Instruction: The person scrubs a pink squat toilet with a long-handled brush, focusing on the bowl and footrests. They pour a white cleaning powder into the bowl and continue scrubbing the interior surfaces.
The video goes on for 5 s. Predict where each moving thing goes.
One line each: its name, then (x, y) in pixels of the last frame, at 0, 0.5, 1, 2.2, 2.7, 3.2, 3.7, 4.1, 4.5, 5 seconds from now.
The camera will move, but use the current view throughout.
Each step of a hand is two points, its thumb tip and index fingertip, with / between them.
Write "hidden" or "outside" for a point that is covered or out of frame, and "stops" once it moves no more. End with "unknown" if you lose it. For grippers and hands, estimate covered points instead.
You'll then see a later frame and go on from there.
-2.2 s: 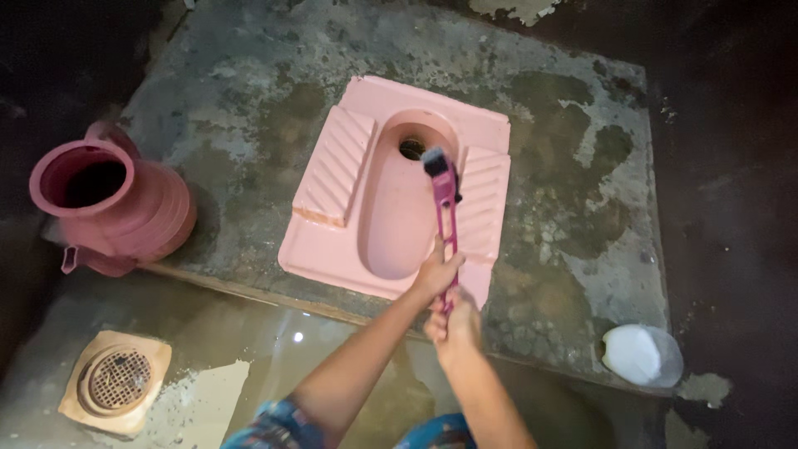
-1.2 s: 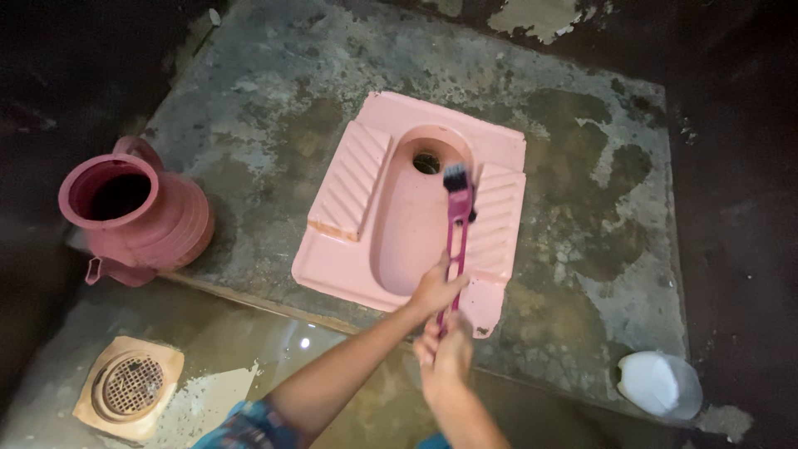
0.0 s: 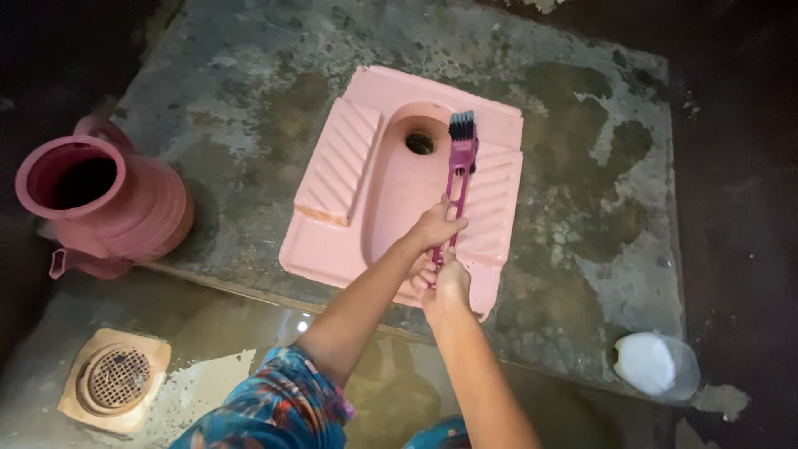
purple long-handled toilet brush: (456, 193) (410, 306) (446, 219) (395, 313) (460, 190) (436, 238) (445, 223) (457, 198) (424, 266) (463, 193)
left hand: (464, 225)/(445, 197) (396, 355)/(393, 304) (449, 260)/(436, 222) (374, 376)/(373, 316) (460, 223)/(445, 200) (429, 265)/(425, 247) (438, 246)/(440, 246) (459, 215)/(458, 215) (414, 292)/(416, 278) (463, 215)/(459, 211)
right hand: (450, 250)/(435, 258) (347, 393)/(342, 396) (407, 293)/(402, 301) (306, 412)/(312, 413) (421, 256)/(425, 258) (375, 311)/(375, 320) (387, 282)/(385, 298) (420, 256)/(412, 272) (354, 328)/(341, 354) (430, 248)/(419, 270)

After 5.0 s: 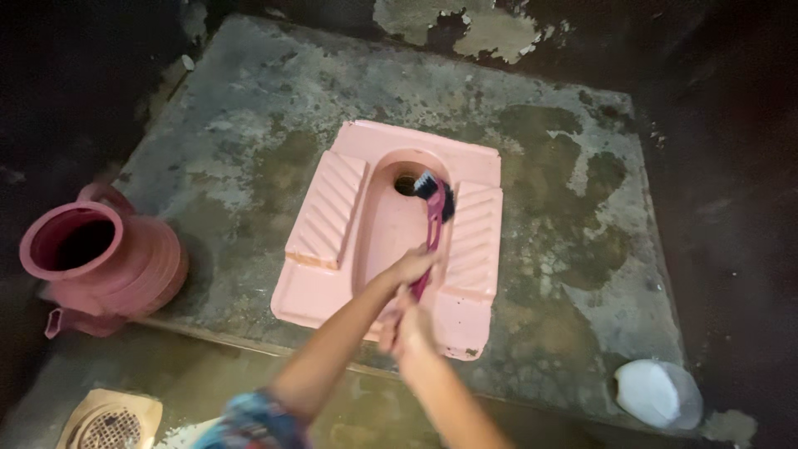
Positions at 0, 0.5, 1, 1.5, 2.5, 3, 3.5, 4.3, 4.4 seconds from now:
purple long-handled toilet brush: (433, 237) (406, 281) (417, 245) (417, 262) (409, 286) (424, 237) (391, 284) (410, 265) (405, 267)
left hand: (436, 258)/(434, 255) (401, 303)/(404, 296) (427, 262)/(427, 263) (420, 276)/(423, 273) (420, 279)/(411, 296) (433, 232)/(427, 247) (407, 276)/(402, 287) (425, 251)/(420, 265) (423, 251)/(417, 268)
right hand: (401, 291)/(392, 314) (355, 339)/(345, 371) (409, 297)/(393, 319) (397, 305)/(378, 329) (380, 347)/(365, 372) (403, 282)/(394, 303) (354, 316)/(344, 334) (390, 304)/(386, 321) (389, 303)/(385, 318)

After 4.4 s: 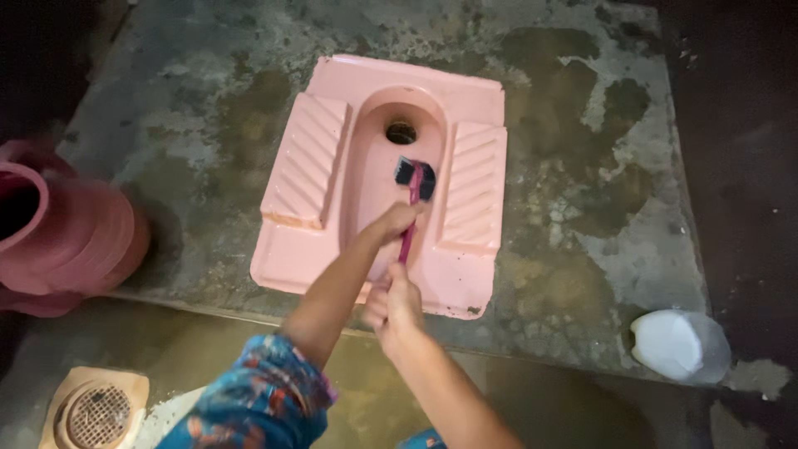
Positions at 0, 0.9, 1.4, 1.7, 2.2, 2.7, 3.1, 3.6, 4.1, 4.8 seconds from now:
purple long-handled toilet brush: (411, 215) (414, 206) (418, 197) (390, 263) (346, 281) (336, 296) (348, 288) (356, 277) (318, 286) (344, 261)
left hand: (430, 196)/(425, 214) (431, 195)/(432, 212) (434, 195)/(434, 209) (415, 254)/(404, 273) (372, 292)/(360, 286) (357, 297)/(349, 291) (375, 285)/(365, 282) (377, 278)/(369, 279) (334, 290)/(332, 277) (355, 286)/(354, 300)
right hand: (395, 255)/(392, 272) (394, 252)/(389, 272) (395, 257)/(390, 279) (361, 323)/(346, 350) (288, 329)/(261, 349) (273, 345)/(255, 357) (285, 344)/(273, 350) (294, 317)/(285, 330) (264, 367)/(254, 379) (335, 380)/(334, 363)

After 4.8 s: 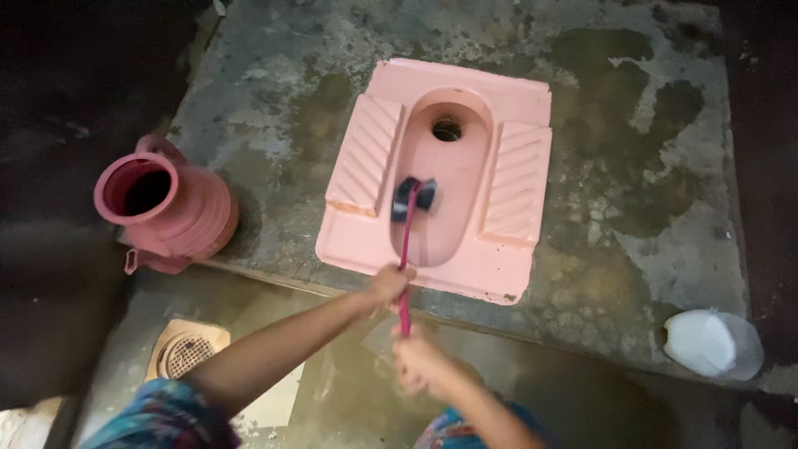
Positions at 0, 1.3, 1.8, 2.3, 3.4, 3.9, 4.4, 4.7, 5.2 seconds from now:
purple long-handled toilet brush: (405, 246) (420, 209) (422, 160) (429, 189) (387, 251) (413, 154) (413, 239) (415, 204) (422, 183)
left hand: (413, 269)/(411, 281) (431, 228)/(425, 258) (426, 184)/(423, 200) (435, 203)/(433, 214) (386, 289)/(401, 294) (416, 184)/(425, 194) (415, 269)/(422, 286) (418, 217)/(418, 234) (425, 203)/(426, 217)
right hand: (399, 346)/(397, 332) (431, 309)/(428, 288) (423, 245)/(426, 235) (438, 275)/(430, 263) (390, 387)/(400, 352) (418, 247)/(420, 238) (425, 360)/(427, 356) (429, 294)/(430, 300) (429, 274)/(415, 254)

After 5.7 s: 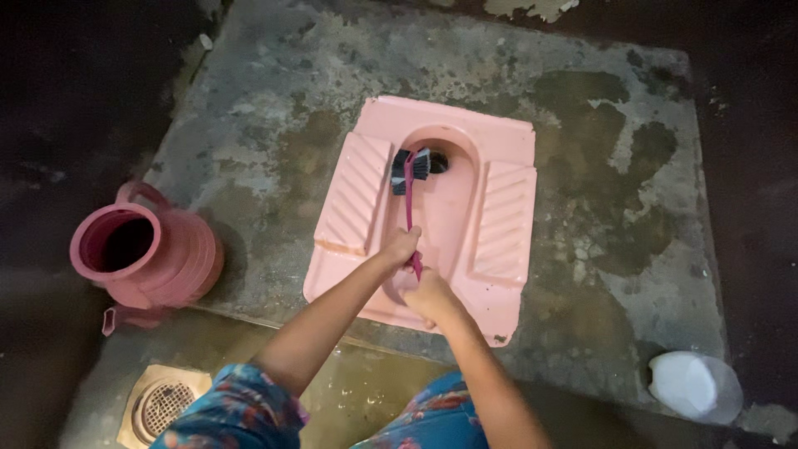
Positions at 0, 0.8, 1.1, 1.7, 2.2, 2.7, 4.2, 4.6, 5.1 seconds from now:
purple long-handled toilet brush: (409, 210) (451, 188) (431, 189) (451, 174) (457, 179) (439, 189) (453, 176) (470, 185) (473, 177)
left hand: (419, 230)/(417, 249) (458, 191)/(448, 194) (445, 188)/(439, 189) (466, 174)/(455, 176) (472, 183)/(456, 181) (439, 178)/(437, 183) (455, 161)/(456, 169) (476, 174)/(472, 183) (475, 169)/(472, 177)
right hand: (408, 292)/(412, 275) (432, 213)/(439, 216) (434, 228)/(436, 229) (438, 173)/(444, 180) (453, 188)/(457, 191) (452, 205)/(448, 206) (474, 184)/(469, 186) (471, 191)/(467, 183) (477, 191)/(470, 185)

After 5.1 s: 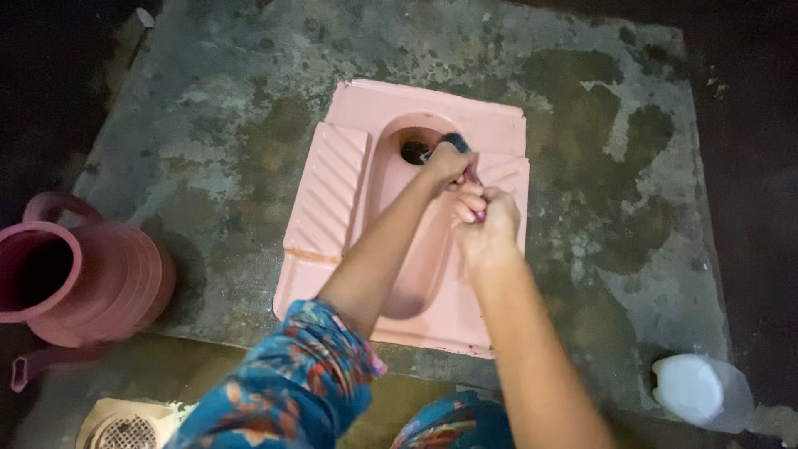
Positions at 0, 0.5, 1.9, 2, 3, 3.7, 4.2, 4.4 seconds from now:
purple long-handled toilet brush: (466, 172) (421, 209) (411, 259) (417, 279) (420, 308) (412, 235) (420, 285) (419, 241)
left hand: (467, 162)/(464, 171) (419, 201)/(427, 214) (413, 287)/(425, 282) (420, 308)/(431, 297) (425, 336)/(429, 329) (423, 267)/(423, 262) (421, 323)/(425, 316) (419, 283)/(428, 269)
right hand: (473, 190)/(465, 184) (450, 257)/(440, 253) (460, 318)/(451, 308) (470, 337)/(456, 320) (474, 374)/(472, 376) (436, 302)/(434, 299) (436, 364)/(433, 356) (430, 312)/(427, 313)

